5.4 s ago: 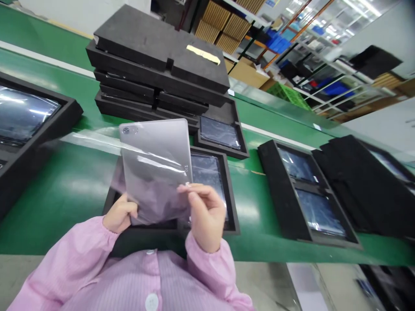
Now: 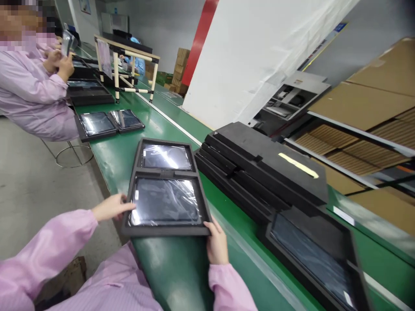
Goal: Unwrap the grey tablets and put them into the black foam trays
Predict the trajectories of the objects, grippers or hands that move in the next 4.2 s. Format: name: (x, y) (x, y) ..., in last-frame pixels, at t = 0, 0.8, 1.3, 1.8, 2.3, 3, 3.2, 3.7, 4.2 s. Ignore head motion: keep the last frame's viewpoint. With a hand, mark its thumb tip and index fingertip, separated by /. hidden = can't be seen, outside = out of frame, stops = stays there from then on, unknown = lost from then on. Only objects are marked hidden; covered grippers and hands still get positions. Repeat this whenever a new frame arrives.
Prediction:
black foam tray: (166, 183) (207, 245) (204, 246) (218, 250) (218, 250) (218, 247) (216, 250) stops
grey tablet in clear film: (166, 201) (238, 281) (240, 287) (253, 290) (250, 281) (257, 271) (258, 282) stops
grey tablet in clear film: (166, 157) (192, 209) (190, 212) (197, 215) (197, 214) (196, 217) (199, 211) stops
left hand: (137, 204)/(131, 201) (172, 203)/(171, 191) (148, 208)/(151, 195) (156, 213)/(160, 198) (166, 217)/(166, 193) (167, 217)/(170, 193) (167, 220)/(181, 201) (221, 287)/(225, 250) (221, 277)/(221, 247)
right hand: (206, 221)/(204, 212) outside outside (238, 229)/(241, 219) (221, 205)/(218, 205) (224, 189)/(223, 187) (279, 230)/(278, 225) (285, 270)/(281, 273) (274, 257)/(271, 237)

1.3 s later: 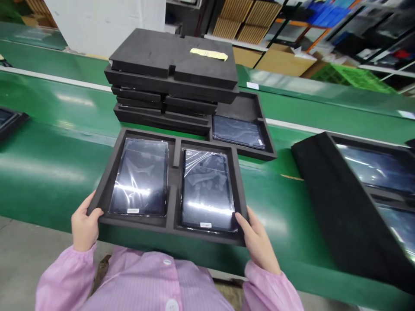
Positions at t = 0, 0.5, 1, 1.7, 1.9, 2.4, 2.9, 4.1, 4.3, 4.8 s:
grey tablet in clear film: (207, 189) (211, 190) (208, 186) (209, 175) (212, 182) (212, 182) (212, 182) (208, 185) (173, 206) (152, 177)
left hand: (101, 206)/(99, 191) (110, 205)/(109, 186) (123, 200)/(111, 177) (123, 198)/(113, 175) (126, 200)/(126, 174) (190, 209)/(183, 181) (188, 201)/(182, 179) (193, 186)/(187, 169) (151, 192)/(150, 173) (128, 184)/(125, 171)
right hand: (237, 211)/(234, 203) (185, 157)/(185, 146) (165, 147)/(164, 149) (138, 138)/(136, 136) (212, 133)/(210, 129) (226, 158)/(224, 161) (200, 173)/(190, 157) (227, 191)/(245, 176) (200, 197)/(198, 196) (163, 173)/(171, 177)

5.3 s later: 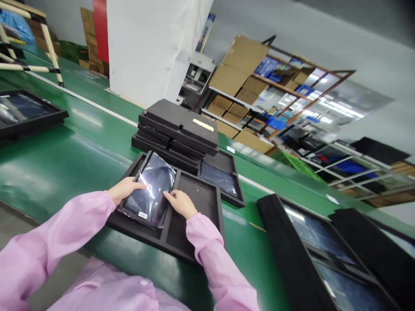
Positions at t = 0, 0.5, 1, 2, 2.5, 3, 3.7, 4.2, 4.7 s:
grey tablet in clear film: (151, 189) (163, 181) (160, 189) (171, 193) (174, 196) (174, 202) (169, 205) (161, 179) (161, 180)
grey tablet in clear film: (149, 199) (165, 184) (167, 188) (181, 192) (183, 194) (184, 200) (179, 206) (168, 179) (168, 179)
left hand: (152, 188)/(148, 188) (146, 178)/(143, 174) (142, 145)/(154, 154) (170, 146)/(176, 162) (175, 151)/(178, 164) (177, 159)/(180, 172) (163, 158)/(167, 170) (161, 131)/(166, 139) (164, 140)/(168, 144)
right hand: (165, 194)/(171, 202) (170, 185)/(170, 183) (144, 214)/(160, 182) (162, 229)/(180, 197) (158, 231)/(184, 198) (160, 231)/(182, 206) (165, 236)/(180, 212) (154, 222)/(160, 203) (151, 221)/(158, 202)

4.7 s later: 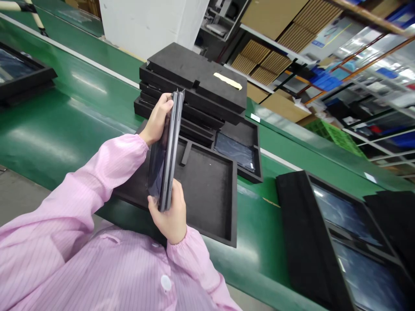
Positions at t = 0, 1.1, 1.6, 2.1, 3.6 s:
grey tablet in clear film: (166, 152) (176, 161) (177, 162) (179, 168) (202, 165)
grey tablet in clear film: (173, 152) (187, 162) (195, 168) (189, 169) (230, 172)
left hand: (168, 97)/(176, 105) (190, 113)/(187, 110) unknown
right hand: (155, 196)/(162, 177) (163, 219)/(181, 171) (168, 197)/(169, 176) (158, 192)/(177, 161) (223, 190)/(207, 172)

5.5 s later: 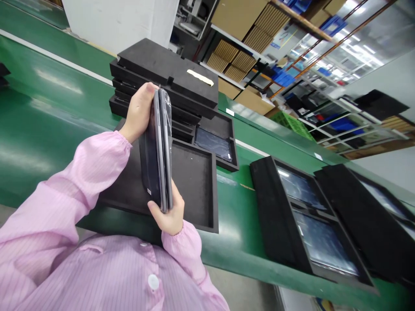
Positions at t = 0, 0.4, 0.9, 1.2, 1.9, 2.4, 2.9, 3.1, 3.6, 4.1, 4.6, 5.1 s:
grey tablet in clear film: (156, 151) (157, 151) (165, 171) (168, 178) (169, 187) (131, 182) (104, 164) (116, 168) (122, 156) hidden hidden hidden
grey tablet in clear film: (165, 151) (166, 150) (176, 172) (180, 180) (180, 191) (143, 184) (134, 159) (142, 165) (157, 155) (152, 164) stops
left hand: (148, 85)/(161, 99) (156, 85)/(167, 99) (180, 125)/(193, 113) unknown
right hand: (149, 201)/(163, 171) (148, 207)/(163, 171) (177, 169)/(182, 151) (182, 164)/(187, 151) (190, 160)/(195, 161) (171, 151)/(165, 144) (161, 141)/(152, 153) (165, 144)/(153, 153) (182, 146)/(171, 157) (180, 165)/(179, 166) (96, 243)/(99, 244) (91, 241)/(91, 242)

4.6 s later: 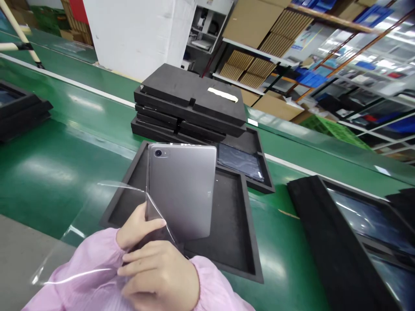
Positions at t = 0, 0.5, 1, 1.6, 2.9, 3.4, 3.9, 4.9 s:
grey tablet in clear film: (182, 191) (178, 192) (172, 188) (176, 199) (218, 215) stops
left hand: (168, 218)/(168, 204) (164, 217)/(161, 207) (162, 215)/(158, 206) (163, 214)/(157, 204) unknown
right hand: (121, 298)/(123, 297) (116, 294)/(115, 292) (184, 251)/(179, 255) (201, 234)/(200, 219) (222, 219)/(207, 210) (173, 218)/(167, 211) (124, 297)/(132, 301) (205, 217)/(212, 203)

